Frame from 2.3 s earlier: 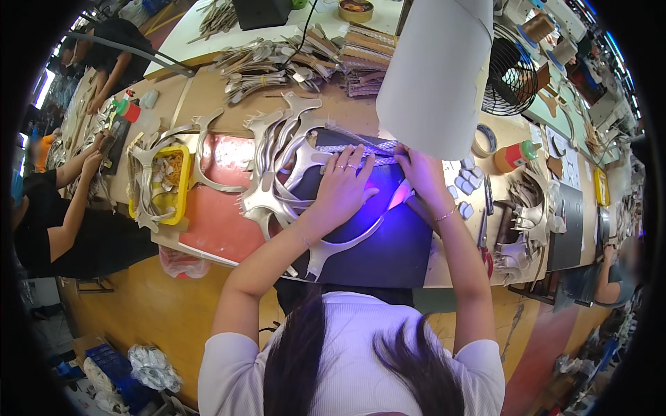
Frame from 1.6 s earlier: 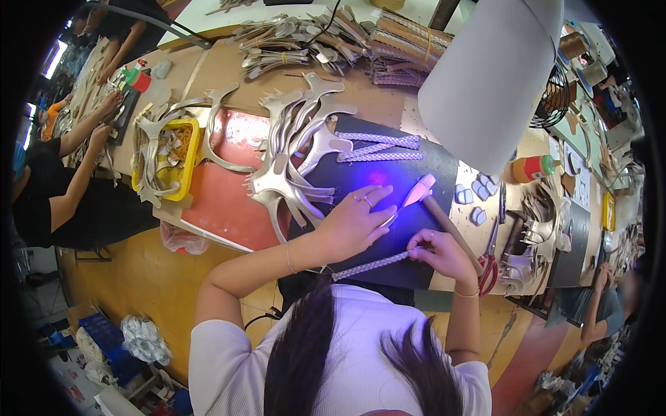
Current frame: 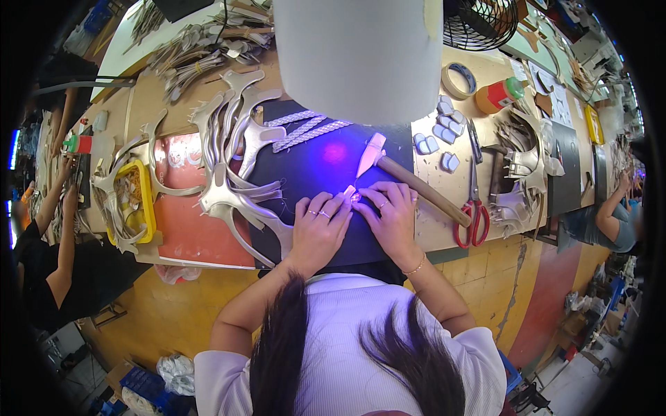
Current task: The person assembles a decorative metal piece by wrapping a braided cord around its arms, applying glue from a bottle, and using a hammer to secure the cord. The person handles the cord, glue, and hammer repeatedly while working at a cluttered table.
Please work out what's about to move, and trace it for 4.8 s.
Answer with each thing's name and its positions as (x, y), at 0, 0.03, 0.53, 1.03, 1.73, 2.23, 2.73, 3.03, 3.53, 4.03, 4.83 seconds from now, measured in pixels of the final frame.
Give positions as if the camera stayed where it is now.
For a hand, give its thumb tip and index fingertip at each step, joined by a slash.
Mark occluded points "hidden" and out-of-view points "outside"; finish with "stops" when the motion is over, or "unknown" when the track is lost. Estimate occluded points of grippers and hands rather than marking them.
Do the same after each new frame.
silver branched piece: (285, 235) (285, 235) (286, 232) (286, 235) (298, 227) (301, 225) (295, 228) stops
small gray adhesive patch: hidden hidden hidden hidden hidden hidden hidden (414, 150) (359, 189) (360, 191) (354, 187)
left hand: (346, 218)/(347, 203) (347, 217)/(348, 203) (346, 214)/(349, 196) (349, 210)/(351, 195) stops
right hand: (358, 206)/(363, 192) (359, 206)/(363, 192) (360, 203)/(361, 189) (364, 208)/(358, 189) (437, 143)/(434, 130) (432, 137)/(435, 130) (443, 138)/(440, 126) (416, 156)/(415, 146) (367, 190)/(366, 181) (365, 189)/(366, 181) (365, 187)/(361, 175)

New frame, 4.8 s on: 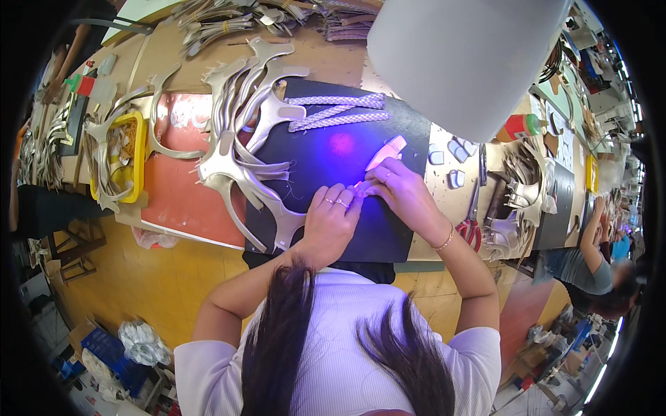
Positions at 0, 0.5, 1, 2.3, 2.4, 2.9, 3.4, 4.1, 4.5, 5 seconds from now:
wooden-handled hammer: (391, 155) (391, 155) (391, 155) (409, 175) (406, 203) (399, 209) (377, 202) (399, 198) (375, 198) (388, 196)
left hand: (354, 210)/(359, 195) (353, 209)/(358, 196) (352, 209)/(357, 195) (351, 211)/(357, 195) (354, 209)/(358, 196) (353, 208)/(358, 197) (353, 215)/(356, 199) (352, 216)/(356, 198) (352, 212)/(356, 196) (292, 220)/(313, 202)
right hand: (372, 189)/(370, 177) (366, 188)/(371, 179) (367, 190)/(370, 183) (403, 187)/(406, 156) (404, 213)/(402, 188) (391, 220)/(399, 190) (379, 214)/(379, 181) (383, 206)/(385, 171) (379, 212)/(379, 179) (388, 206)/(389, 177)

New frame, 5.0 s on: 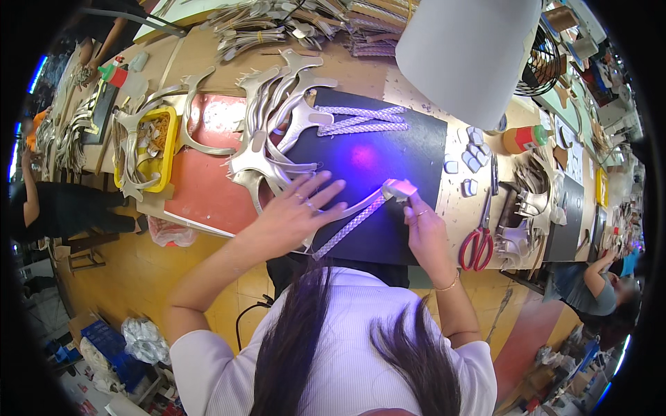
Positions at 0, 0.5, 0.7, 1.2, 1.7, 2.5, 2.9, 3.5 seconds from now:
wooden-handled hammer: (406, 200) (459, 199) (460, 202) (413, 228) (417, 232) (400, 223) (442, 191) (442, 191)
silver branched piece: (317, 224) (302, 164) (313, 147) (326, 173) (328, 173) (325, 172) (344, 231) (585, 259)
braided cord strip: (351, 226) (360, 188) (375, 143) (359, 169) (363, 168) (361, 168) (400, 243) hidden
small gray adhesive patch: (388, 190) (391, 159) (412, 189) (391, 213) (392, 217) (389, 244) (387, 262) hidden
left hand: (316, 218)/(337, 202) (287, 161)/(308, 140) (299, 164)/(308, 153) (315, 184)/(318, 178) (316, 185)/(321, 181) (313, 186)/(317, 180) (319, 224)/(334, 215) (380, 242)/(404, 234)
right hand: (406, 210)/(407, 183) (450, 203)/(453, 183) (452, 208)/(453, 188) (411, 233)/(417, 203) (408, 240)/(411, 209) (404, 230)/(404, 200) (423, 228)/(435, 189) (584, 261)/(598, 235)

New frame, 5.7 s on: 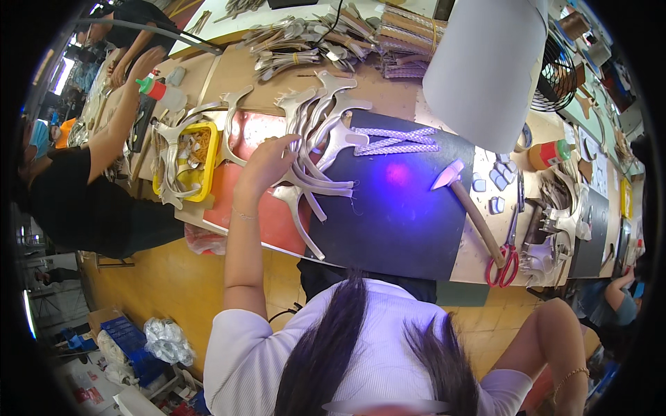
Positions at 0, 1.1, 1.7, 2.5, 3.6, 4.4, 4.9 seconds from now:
bunch of braided cord strips: hidden hidden (428, 40) (388, 170) (419, 185) (393, 184) (382, 175)
left hand: (294, 159)/(298, 139) (408, 45)/(414, 37) (409, 47)/(406, 43) (358, 184)/(365, 196) (410, 162)/(419, 166) (407, 143)/(412, 143) (409, 158)/(409, 153)
right hand: outside (404, 216)/(406, 215) (419, 56)/(426, 30) (398, 187)/(387, 150) (456, 158)/(452, 162) (475, 174)/(477, 171) (566, 162)/(553, 149)

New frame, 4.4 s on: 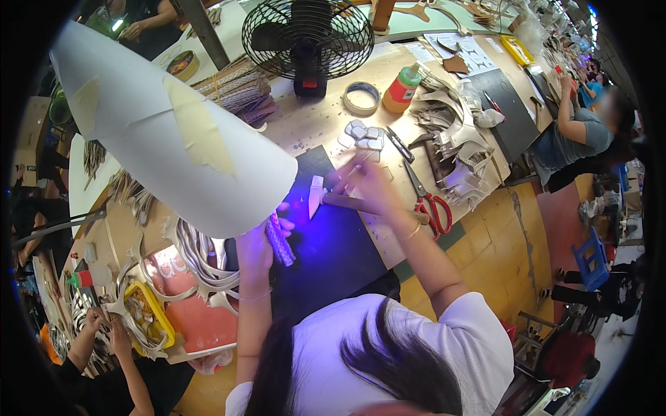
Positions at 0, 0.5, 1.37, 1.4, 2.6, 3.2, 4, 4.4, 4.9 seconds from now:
glue bottle with red label: (402, 90) (401, 93) (402, 172) (403, 173) (381, 227) (393, 200) (363, 157) stops
bunch of braided cord strips: (279, 239) (265, 239) (280, 234) (280, 236) (285, 238) (286, 241) (301, 237) (303, 235) (306, 234)
left hand: (262, 201)/(271, 194) (272, 212)/(274, 203) (284, 229)/(285, 219) (285, 228)/(286, 218) (293, 233)/(295, 226) (302, 241)/(300, 233) (317, 241)/(312, 232) unknown
right hand: (339, 175)/(342, 167) (423, 82)/(405, 81) (374, 210)/(387, 144) (376, 210)/(388, 142) (377, 245)/(384, 171) (410, 231)/(400, 132) (396, 135)/(369, 120) (392, 127)/(366, 117) (396, 123)/(372, 113)

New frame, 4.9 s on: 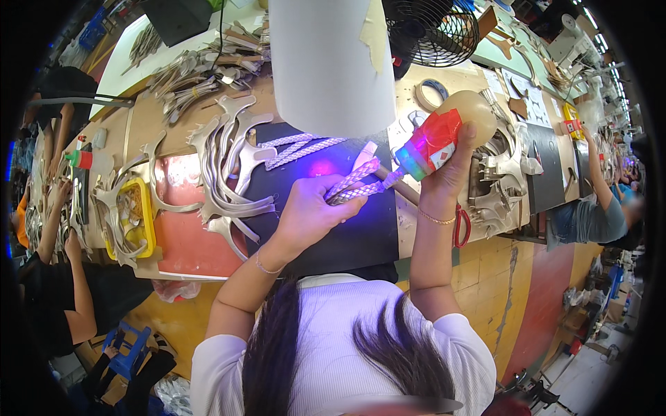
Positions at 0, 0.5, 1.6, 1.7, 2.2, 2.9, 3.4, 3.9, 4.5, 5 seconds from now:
glue bottle with red label: (441, 136) (436, 133) (428, 151) (427, 143) (425, 140) (425, 142) (440, 135) (423, 123) (433, 127) (426, 141)
bunch of braided cord strips: (347, 189) (325, 180) (323, 182) (327, 184) (336, 187) (331, 179) (320, 170) (331, 172) (337, 171) (340, 172)
left hand: (362, 200)/(359, 187) (340, 189)/(333, 182) (340, 192)/(338, 182) (343, 193)/(341, 184) (349, 196)/(349, 186) (346, 190)/(346, 178) (335, 179)/(330, 175) (350, 179)/(346, 169) stops
right hand: (472, 125)/(448, 110) (438, 123)/(446, 120) (428, 137)/(431, 134) (427, 133)/(431, 132) (427, 131)/(430, 129) (424, 133)/(430, 129) (460, 130)/(444, 117) (454, 114)/(421, 103) (458, 117)/(437, 103) (418, 149)/(445, 115)

